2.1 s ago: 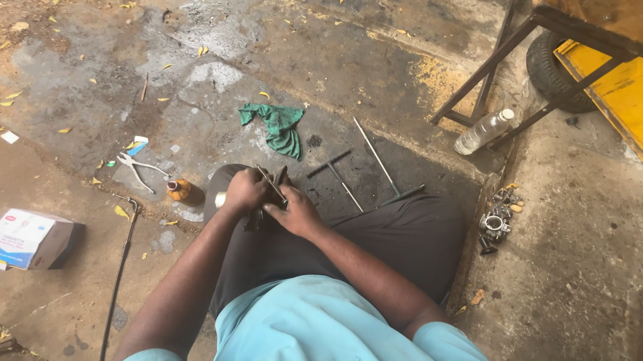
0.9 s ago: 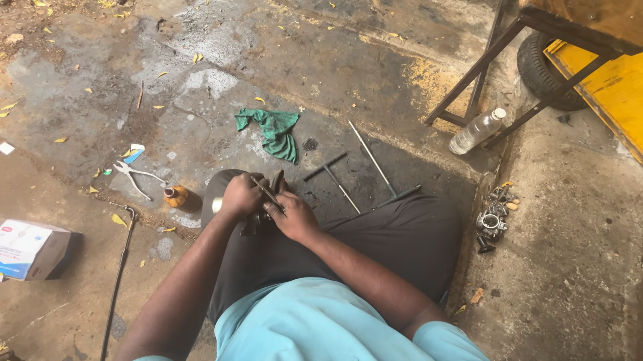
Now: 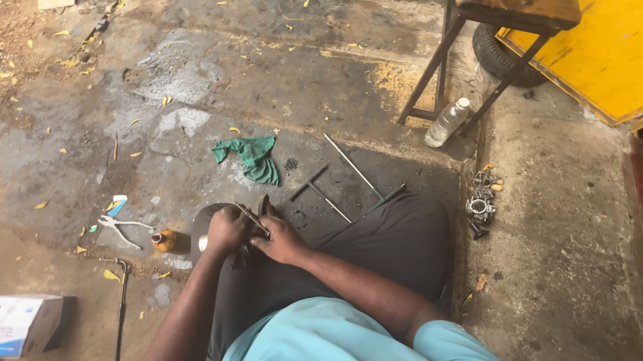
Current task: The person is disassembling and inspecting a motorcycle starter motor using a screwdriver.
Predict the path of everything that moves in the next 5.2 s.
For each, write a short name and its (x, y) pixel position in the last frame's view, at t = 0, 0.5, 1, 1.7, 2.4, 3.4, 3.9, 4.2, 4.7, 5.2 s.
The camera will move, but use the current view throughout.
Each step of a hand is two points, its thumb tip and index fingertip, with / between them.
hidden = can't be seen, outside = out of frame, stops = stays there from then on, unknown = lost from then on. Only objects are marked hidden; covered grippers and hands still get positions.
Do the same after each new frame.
metal starter motor: (226, 246) (227, 244) (227, 245) (227, 248) (241, 259) (221, 249) (224, 262) (229, 263) (234, 268) (235, 263)
green-handled screwdriver: (257, 224) (258, 223) (257, 226) (256, 227) (282, 209) (281, 203) (245, 239) (236, 248) (228, 259) (243, 246)
left hand: (248, 209)/(246, 217) (249, 209)/(249, 215) (249, 212)/(250, 218) (250, 213)/(247, 220) (254, 248)/(248, 239) (211, 222)/(213, 233) (206, 239)/(219, 247) (210, 239)/(224, 248) (213, 242)/(227, 254) (214, 246)/(226, 252)
right hand: (251, 240)/(257, 232) (250, 239)/(261, 228) (252, 239)/(261, 234) (253, 242)/(260, 236) (275, 226)/(278, 222) (272, 218)/(270, 214) (239, 261)/(237, 257) (228, 266)/(228, 260) (225, 271)/(226, 265) (233, 262)/(241, 251)

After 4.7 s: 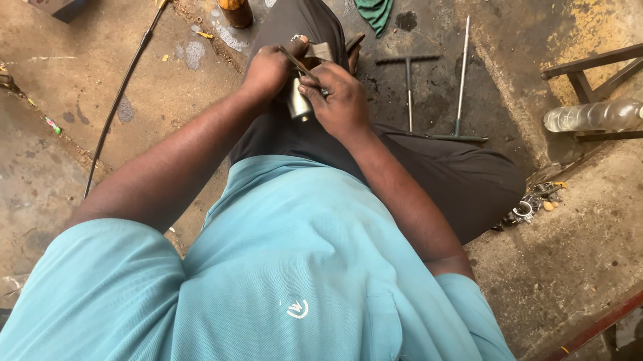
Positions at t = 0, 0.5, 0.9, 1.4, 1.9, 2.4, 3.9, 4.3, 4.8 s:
metal starter motor: (302, 84) (305, 79) (286, 65) outside outside outside outside outside outside
green-handled screwdriver: (309, 75) (330, 70) (452, 90) (533, 100) outside outside outside outside outside
left hand: (300, 38)/(303, 62) (296, 42)/(302, 57) (265, 21)/(292, 28) outside outside outside outside outside outside
right hand: (299, 87)/(304, 81) (309, 81)/(324, 73) (448, 95)/(448, 82) (550, 49)/(562, 14) (469, 12)/outside outside outside outside outside

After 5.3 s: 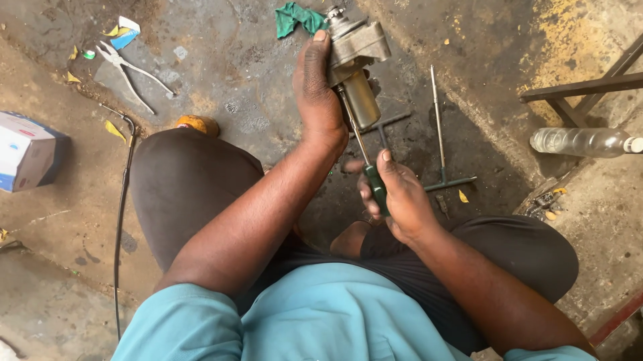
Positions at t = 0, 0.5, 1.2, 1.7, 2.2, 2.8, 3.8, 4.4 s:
metal starter motor: (354, 68) (350, 69) (345, 67) (352, 67) (342, 64) (332, 61) stops
green-handled screwdriver: (368, 163) (364, 159) (389, 133) (399, 136) (410, 115) (418, 100) (411, 99) (417, 97)
left hand: (315, 43)/(334, 36) (313, 40)/(338, 42) (305, 35)/(335, 32) (315, 27)/(356, 37) (315, 24)/(342, 30) (287, 29)/(326, 33) (290, 34)/(320, 34) (288, 31)/(323, 39)
right hand: (380, 156)/(353, 170) (360, 171)/(360, 165) (394, 150)/(387, 128) (421, 138)/(386, 124) (405, 129)/(419, 102) (429, 115)/(450, 101) (419, 128)/(426, 120) (438, 122)/(510, 86)

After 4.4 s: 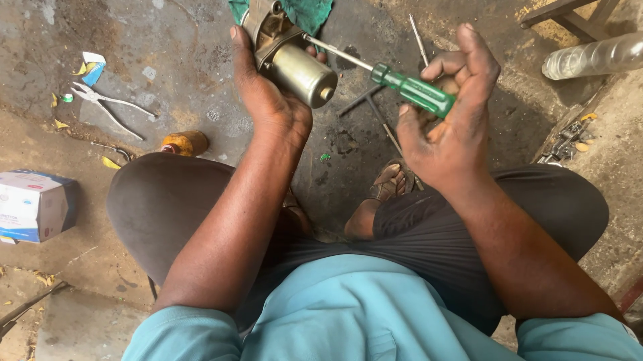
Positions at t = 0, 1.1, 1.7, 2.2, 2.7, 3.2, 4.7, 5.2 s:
metal starter motor: (289, 56) (292, 55) (288, 54) (290, 47) (307, 37) (302, 37) (304, 36) (299, 26)
green-handled screwdriver: (380, 73) (382, 73) (383, 70) (388, 63) (411, 54) (416, 79) (371, 89) (365, 62)
left hand: (233, 36)/(278, 32) (238, 33)/(282, 31) (237, 35)/(266, 24) (236, 37)/(262, 25) (254, 27)/(301, 22) (246, 20)/(294, 16) (272, 30)/(293, 21) (251, 26)/(281, 12)
right hand: (410, 93)/(475, 37) (404, 97)/(450, 33) (403, 103)/(469, 40) (404, 92)/(449, 26) (427, 73)/(478, 27) (443, 79)/(446, 83) (390, 94)/(389, 66) (387, 58)/(389, 40)

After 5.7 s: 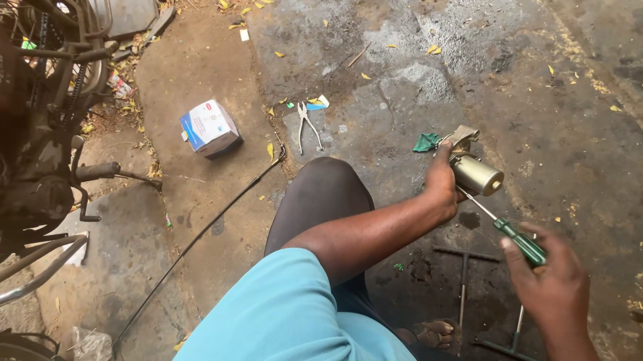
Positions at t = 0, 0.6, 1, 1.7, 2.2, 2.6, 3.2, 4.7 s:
right hand: (512, 244)/(523, 228) (529, 248)/(520, 251) (522, 244)/(521, 237) (523, 243)/(576, 225) (525, 249)/(572, 228) (515, 244)/(581, 232) (526, 249)/(574, 230) (534, 252)/(583, 241)

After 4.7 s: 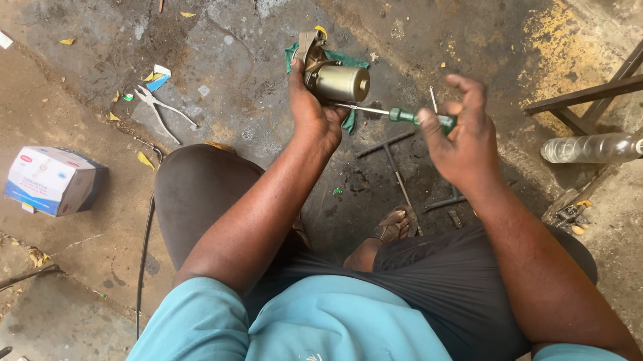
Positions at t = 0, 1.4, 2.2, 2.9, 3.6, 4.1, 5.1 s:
metal starter motor: (332, 74) (329, 75) (346, 80) (348, 81) (348, 82) (347, 79) (348, 76)
green-handled screwdriver: (394, 114) (390, 119) (404, 104) (409, 103) (410, 99) (408, 101) (453, 90)
left hand: (295, 64)/(323, 65) (291, 63)/(321, 63) (314, 64)/(342, 70) (319, 65)/(342, 72) (319, 64)/(345, 72) (318, 64)/(342, 71) (318, 59)/(334, 56)
right hand: (424, 117)/(454, 81) (406, 131)/(414, 110) (425, 118)/(434, 106) (440, 104)/(471, 75) (434, 107)/(477, 62) (434, 110)/(463, 72) (497, 87)/(494, 96)

